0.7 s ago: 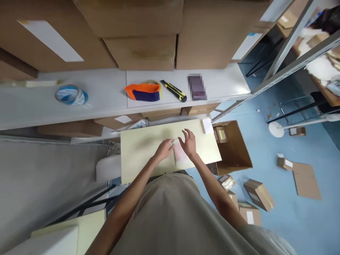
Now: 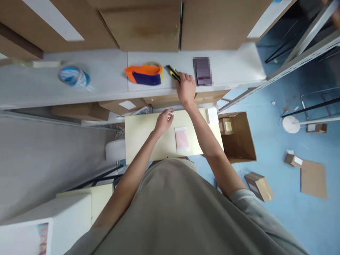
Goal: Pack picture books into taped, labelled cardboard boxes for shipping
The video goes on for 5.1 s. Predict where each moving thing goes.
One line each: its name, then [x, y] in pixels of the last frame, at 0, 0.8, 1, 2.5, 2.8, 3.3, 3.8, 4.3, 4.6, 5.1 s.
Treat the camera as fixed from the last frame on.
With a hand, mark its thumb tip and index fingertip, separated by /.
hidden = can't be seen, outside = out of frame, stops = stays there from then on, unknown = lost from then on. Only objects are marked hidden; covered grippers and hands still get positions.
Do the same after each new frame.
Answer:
pink picture book: [182, 140] [182, 140] [182, 140] [182, 140] [182, 140] [182, 140] [182, 140] [181, 139] [179, 135] [159, 135]
translucent white foam wrap: [182, 138] [182, 138] [182, 138] [182, 138] [182, 138] [182, 138] [182, 138] [180, 137] [179, 133] [159, 134]
yellow and black utility knife: [174, 74] [181, 137] [177, 136] [187, 166] [190, 132] [173, 71] [175, 77] stops
left hand: [172, 117]/[174, 112] [174, 144]/[175, 134] [173, 143]/[174, 133] [173, 145]/[174, 134] [177, 135]/[179, 125] [177, 105]/[175, 88] [178, 146]/[177, 139] [184, 151]/[183, 143] [175, 139]/[171, 136] [148, 147]/[149, 145]
right hand: [178, 80]/[178, 75] [181, 141]/[182, 136] [177, 140]/[178, 134] [186, 171]/[188, 162] [189, 138]/[192, 129] [178, 75]/[177, 70] [187, 132]/[188, 129] [186, 140]/[186, 139] [185, 137]/[186, 136] [160, 144]/[164, 138]

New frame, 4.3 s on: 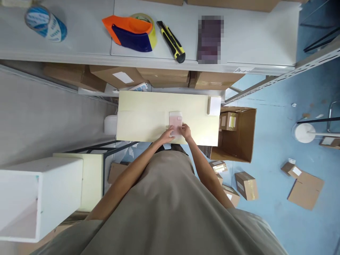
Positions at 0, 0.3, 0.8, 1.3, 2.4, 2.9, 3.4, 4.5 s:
pink picture book: [176, 125] [174, 121] [149, 116] [119, 115] [116, 113] [127, 105] stops
translucent white foam wrap: [176, 123] [175, 118] [153, 113] [129, 111] [124, 112] [132, 107] [126, 106] [117, 105]
left hand: [175, 138]/[176, 130] [166, 124]/[164, 120] [128, 125]/[132, 124] [110, 144]/[109, 134] [100, 114]/[107, 115] [121, 109]/[121, 107] [112, 117]/[111, 113] outside
right hand: [179, 127]/[180, 126] [175, 124]/[178, 122] [140, 126]/[148, 120] [96, 133]/[110, 128] [112, 112]/[120, 110] [130, 106]/[131, 104] [128, 106]/[130, 103] outside

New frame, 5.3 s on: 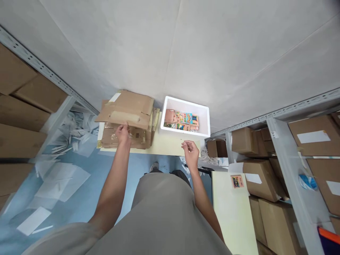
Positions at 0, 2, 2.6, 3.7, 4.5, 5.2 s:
orange and blue tape dispenser: [330, 239] [330, 239] [330, 239] [330, 239] [329, 240] [302, 248]
brown cardboard box with white labels: [126, 110] [265, 249] [267, 249] [260, 248] [257, 247] [257, 247]
left hand: [128, 120]/[125, 126] [267, 227]/[259, 221] [264, 238]/[256, 223] [259, 230]/[257, 228] outside outside/[298, 253]
right hand: [185, 142]/[184, 143] outside outside outside outside outside

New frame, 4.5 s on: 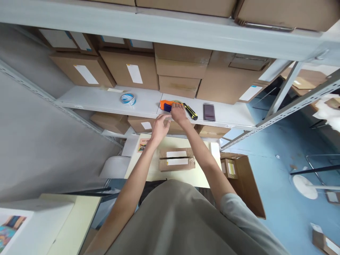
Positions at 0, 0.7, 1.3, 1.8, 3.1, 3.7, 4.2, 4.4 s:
orange and blue tape dispenser: [168, 106] [166, 136] [171, 153] [167, 163] [179, 151] [177, 152] [182, 153] [183, 153]
left hand: [169, 121]/[172, 117] [166, 148]/[164, 146] [165, 162]/[165, 160] [159, 165]/[159, 160] [151, 158]/[152, 163] [161, 159]/[161, 161] [177, 172]/[168, 147] [175, 172]/[167, 148]
right hand: [174, 112]/[173, 106] [165, 141]/[169, 137] [167, 159]/[169, 156] [169, 173]/[172, 165] [177, 153]/[186, 155] [172, 154]/[184, 154] [176, 156]/[188, 156] [178, 156]/[190, 156]

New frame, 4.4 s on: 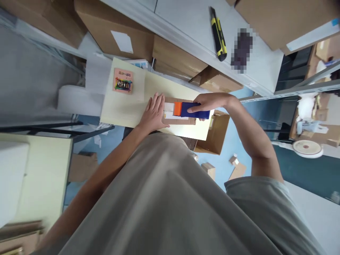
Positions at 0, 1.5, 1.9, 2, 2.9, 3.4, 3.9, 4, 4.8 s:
orange and blue tape dispenser: [190, 110] [203, 113] [207, 58] [205, 30] [184, 2] stops
brown cardboard box with white labels: [174, 113] [181, 113] [185, 121] [185, 121] [180, 117] [180, 116] [212, 125] [210, 118] [172, 109]
left hand: [172, 127]/[165, 96] [168, 127]/[168, 101] [198, 101]/[207, 58] [200, 82]/[212, 31] [152, 109]/[149, 105] [164, 114]/[160, 119] [191, 122]/[185, 120] [186, 118]/[184, 114] [150, 109]/[153, 104]
right hand: [187, 114]/[198, 116] [203, 118]/[203, 115] [213, 75]/[217, 63] [212, 54]/[213, 40] [192, 103]/[200, 96] [198, 117]/[192, 121] [231, 127]/[224, 123] [226, 125]/[221, 122] [191, 116]/[187, 115]

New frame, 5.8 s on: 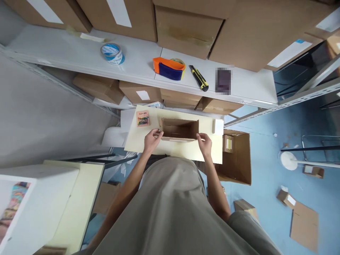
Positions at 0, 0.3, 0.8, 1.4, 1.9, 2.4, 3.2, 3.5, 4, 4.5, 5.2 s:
pink picture book: [143, 118] [143, 118] [143, 118] [143, 118] [143, 118] [144, 115] [137, 115] [141, 132] [177, 136] stops
translucent white foam wrap: [137, 119] [137, 119] [137, 119] [135, 117] [139, 112] [141, 113] [133, 113] [135, 128] [178, 134] stops
left hand: [161, 133]/[159, 132] [154, 132]/[154, 132] [126, 127]/[121, 128] [125, 121]/[124, 121] [140, 121]/[142, 119] [145, 124]/[147, 121] [135, 118]/[134, 106] [136, 126]/[141, 123] [175, 132]/[178, 130] [174, 131]/[178, 130] [172, 136]/[175, 133]
right hand: [199, 134]/[198, 136] [198, 133]/[199, 134] [152, 133]/[154, 130] [154, 120]/[154, 122] [142, 123]/[141, 122] [146, 116]/[146, 121] [138, 117]/[138, 120] [138, 122]/[140, 126] [184, 130]/[181, 128] [184, 130]/[181, 131] [183, 134]/[182, 134]

